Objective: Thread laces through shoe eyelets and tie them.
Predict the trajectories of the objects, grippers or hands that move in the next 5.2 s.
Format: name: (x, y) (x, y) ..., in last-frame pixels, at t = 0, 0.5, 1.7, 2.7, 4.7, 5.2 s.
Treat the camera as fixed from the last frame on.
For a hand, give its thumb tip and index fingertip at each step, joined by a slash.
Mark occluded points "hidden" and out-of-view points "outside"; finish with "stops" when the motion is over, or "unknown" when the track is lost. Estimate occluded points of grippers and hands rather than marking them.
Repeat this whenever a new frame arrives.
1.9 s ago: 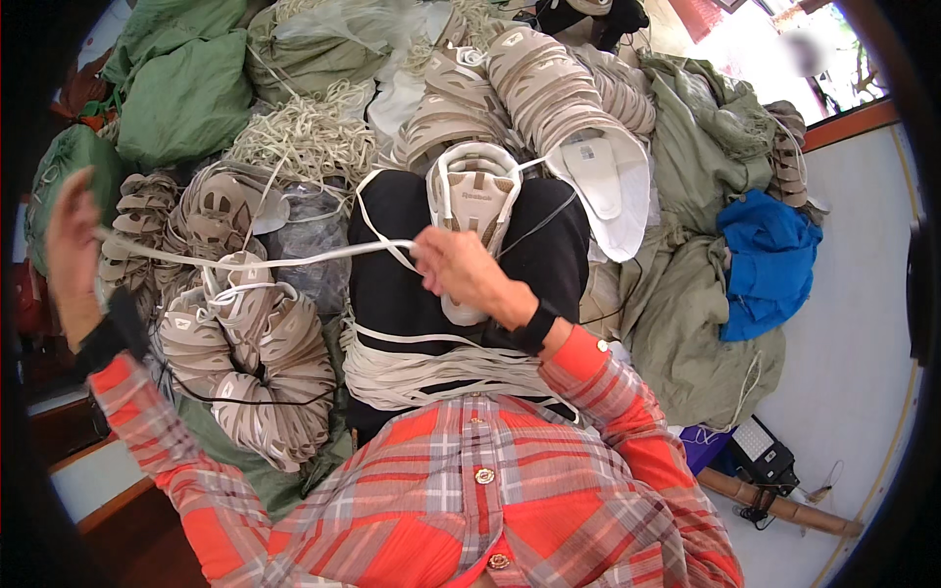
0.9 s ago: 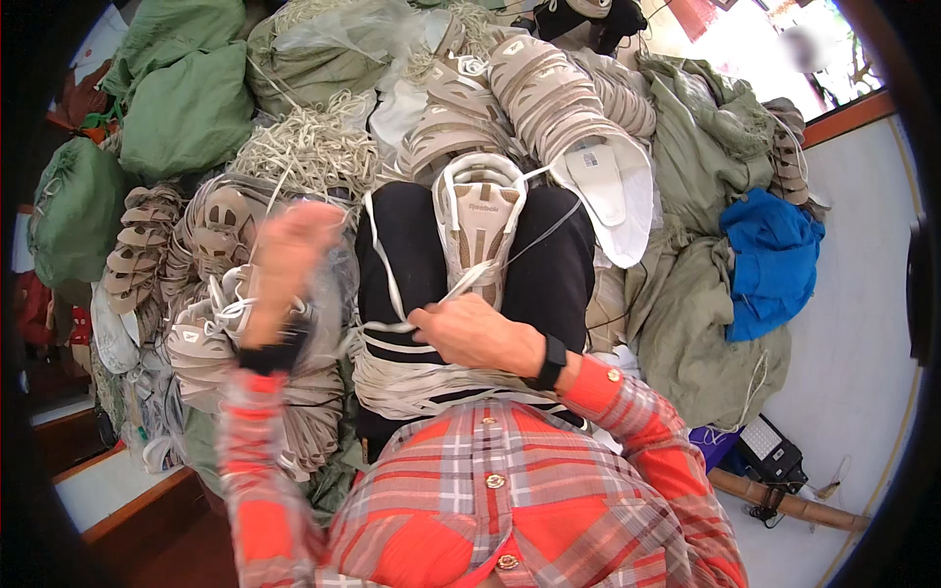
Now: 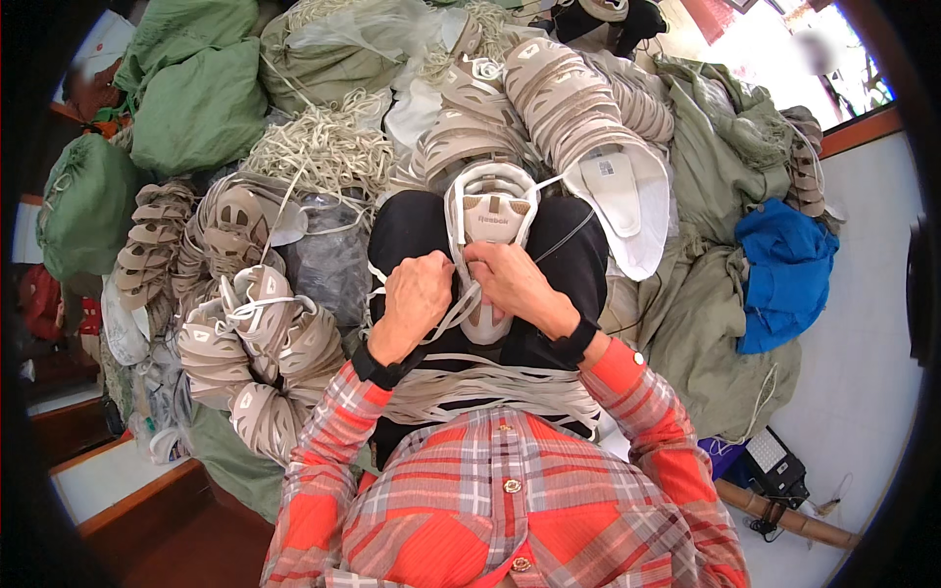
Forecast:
white flat shoelace: (456, 306) (427, 274) (567, 290) (518, 273) (604, 262) (495, 271)
left hand: (449, 264)/(444, 269) (250, 299)/(253, 274) (467, 285)/(468, 262) (503, 255)/(507, 245) (497, 214)/(499, 197) (495, 215)/(501, 198)
right hand: (477, 265)/(467, 258) (585, 204)/(582, 202) (808, 289)/(810, 271) (535, 257)/(537, 239) (907, 291)/(912, 267) (518, 254)/(518, 250)

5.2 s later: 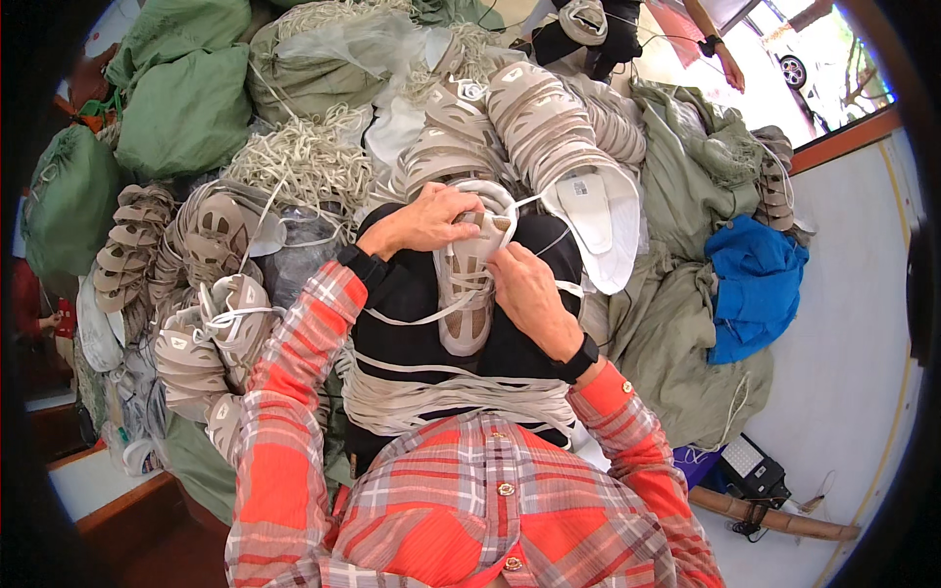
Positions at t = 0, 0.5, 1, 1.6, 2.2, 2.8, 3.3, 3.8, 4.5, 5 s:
white flat shoelace: (473, 287) (472, 284) (470, 286) (454, 296) (452, 275) (434, 258) (386, 267) (421, 350) (448, 294) (447, 297)
left hand: (474, 232)/(480, 217) (478, 232)/(482, 225) (479, 231)/(480, 224) (472, 258)/(463, 257) (438, 257)/(440, 251) (299, 243)/(294, 247) (177, 294)/(179, 293) (235, 234)/(244, 227) (435, 263)/(430, 263) (436, 260)/(429, 262)
right hand: (496, 270)/(496, 266) (495, 269)/(491, 265) (485, 265)/(485, 256) (352, 474)/(342, 459) (485, 284)/(474, 272) (502, 290)/(514, 290) (468, 254)/(466, 246) (399, 423)/(394, 414) (470, 251)/(465, 245) (460, 258)/(450, 256)

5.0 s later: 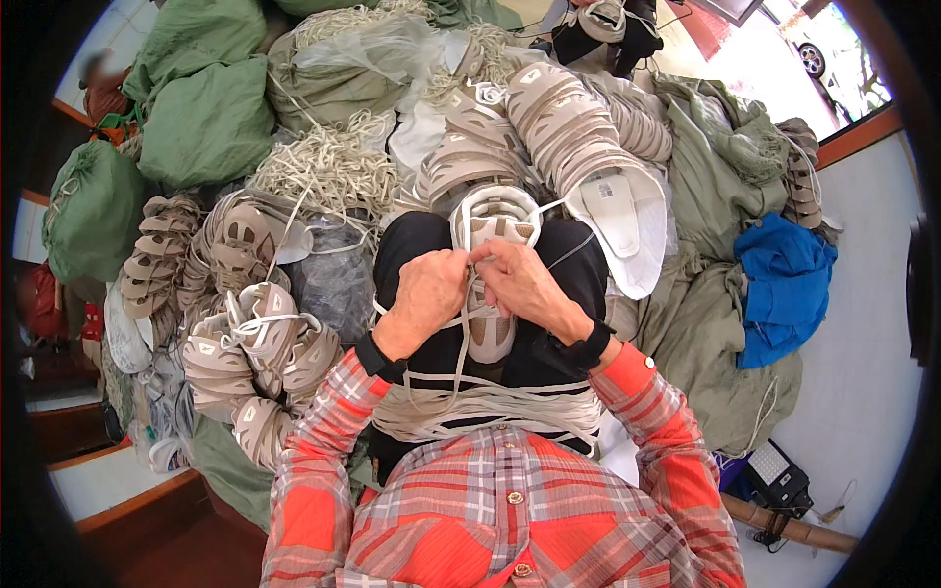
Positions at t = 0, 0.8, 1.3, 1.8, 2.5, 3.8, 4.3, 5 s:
white flat shoelace: (470, 304) (449, 282) (554, 270) (522, 283) (522, 282) (425, 313) (475, 296) (478, 299)
left hand: (459, 267)/(452, 269) (358, 335)/(387, 318) (461, 267)/(473, 241) (504, 272)/(507, 262) (510, 265)/(518, 253) (257, 215)/(266, 206) (459, 254)/(453, 255) (459, 257)/(450, 273)
right hand: (482, 265)/(473, 263) (575, 214)/(573, 220) (814, 300)/(811, 293) (545, 272)/(542, 260) (541, 267)/(539, 249) (467, 325)/(466, 321) (495, 256)/(491, 249) (505, 238)/(501, 230)

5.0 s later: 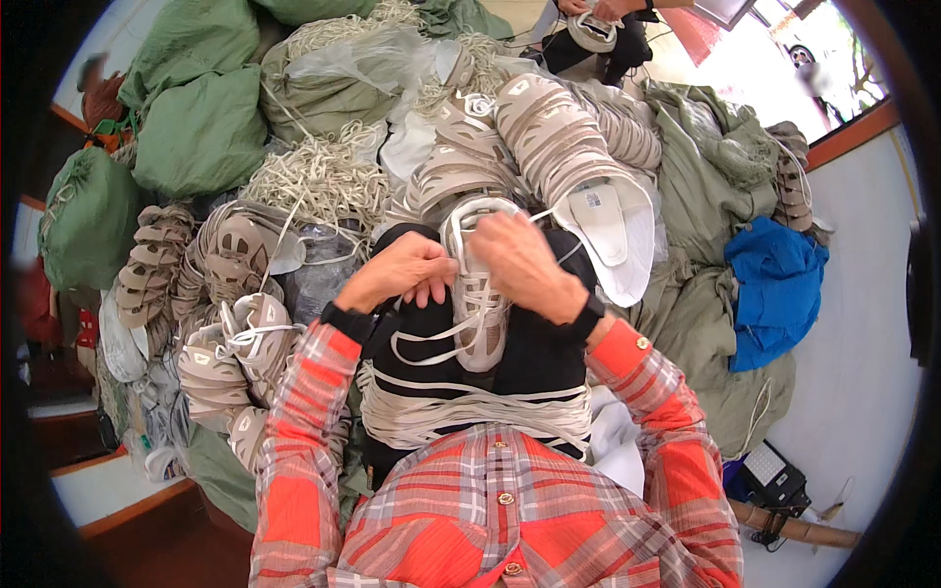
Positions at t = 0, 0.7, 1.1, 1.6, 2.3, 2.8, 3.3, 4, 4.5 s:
white flat shoelace: (468, 309) (469, 268) (470, 267) (476, 278) (392, 315) (468, 374) (473, 287) (471, 279) (474, 277)
left hand: (449, 268)/(440, 283) (382, 263)/(379, 233) (407, 261)/(412, 239) (444, 302)/(439, 298) (163, 389)/(165, 391) (153, 327)/(159, 318) (449, 307)/(443, 312) stops
right hand: (494, 248)/(490, 240) (556, 220)/(548, 221) (618, 225)/(608, 220) (565, 273)/(557, 266) (522, 272)/(531, 286) (457, 441)/(450, 435) (475, 328)/(470, 305) stops

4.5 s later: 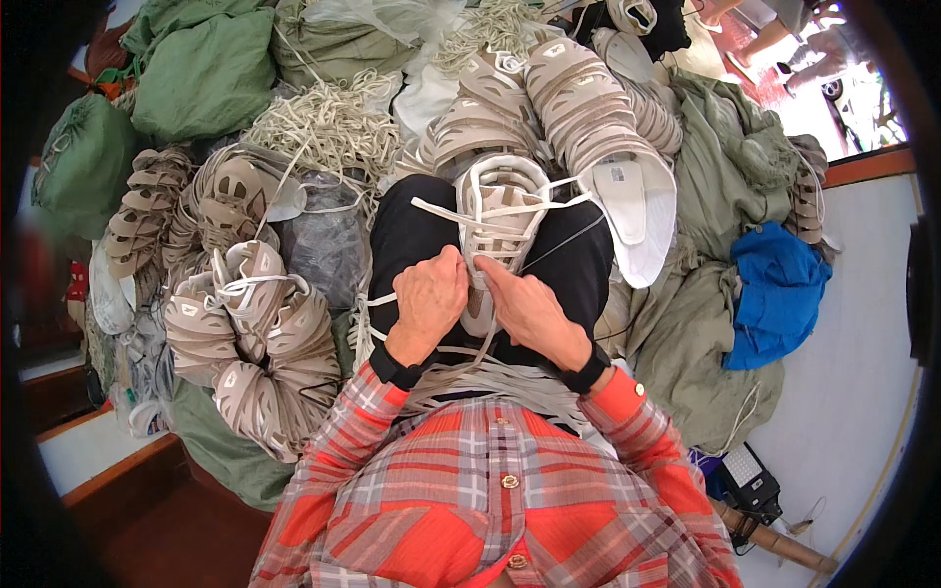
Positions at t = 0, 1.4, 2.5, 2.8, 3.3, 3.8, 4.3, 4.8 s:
white flat shoelace: (488, 240) (491, 235) (542, 275) (530, 275) (503, 249) (505, 250) (517, 244) (492, 243)
left hand: (461, 262)/(450, 269) (463, 265)/(458, 263) (463, 275)/(475, 256) (472, 272)/(478, 251) (495, 275)/(501, 252) (497, 261)/(512, 243) (506, 251)/(501, 252) (416, 228)/(428, 235)
right hand: (490, 294)/(481, 269) (489, 277)/(492, 266) (831, 354)/(841, 343) (831, 342)/(830, 333) (528, 278)/(532, 267) (533, 273)/(536, 263) (530, 274)/(530, 262) (520, 273)/(517, 267)

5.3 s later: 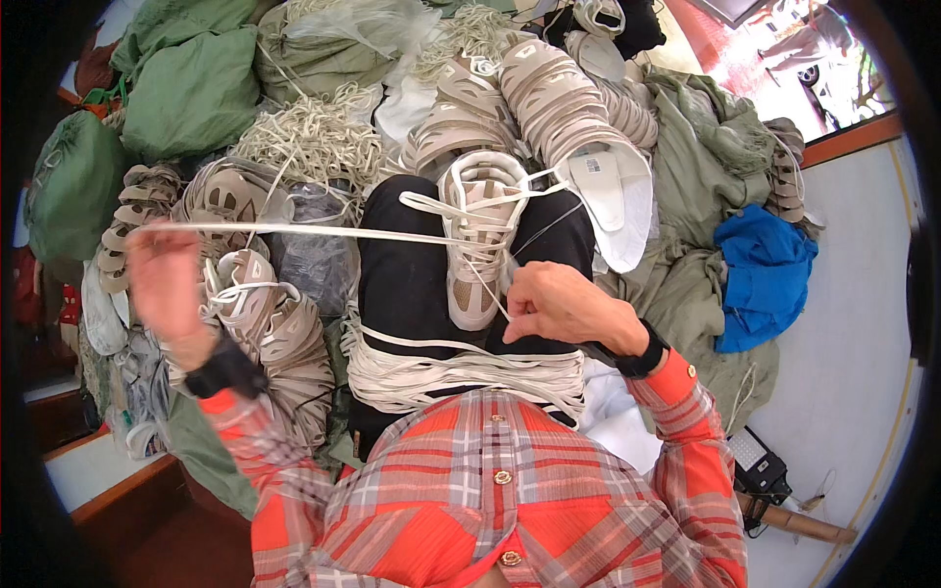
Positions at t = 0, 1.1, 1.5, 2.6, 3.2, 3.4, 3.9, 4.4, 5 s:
white flat shoelace: (434, 238) (458, 233) (458, 228) (479, 226) (508, 237) (517, 251) (636, 289) (422, 241) (466, 225)
beige and white sneaker upper: (481, 238) (479, 234) (478, 228) (490, 235) (502, 230) (502, 230) (502, 230) (502, 230) (474, 238)
left hand: (137, 248)/(136, 245) (443, 241)/(435, 241) (446, 239)/(439, 244) (471, 258)/(459, 249) (433, 279)/(438, 270) (445, 256)/(461, 234) (609, 290)/(608, 293) (76, 228)/(83, 197) (460, 241)/(456, 235)
right hand: (513, 331)/(528, 311) (467, 267)/(465, 246) (481, 264)/(461, 237) (538, 180)/(535, 189) (788, 248)/(792, 237) (837, 307)/(837, 300) (899, 289)/(896, 282) (622, 198)/(612, 198) (486, 235)/(487, 232)

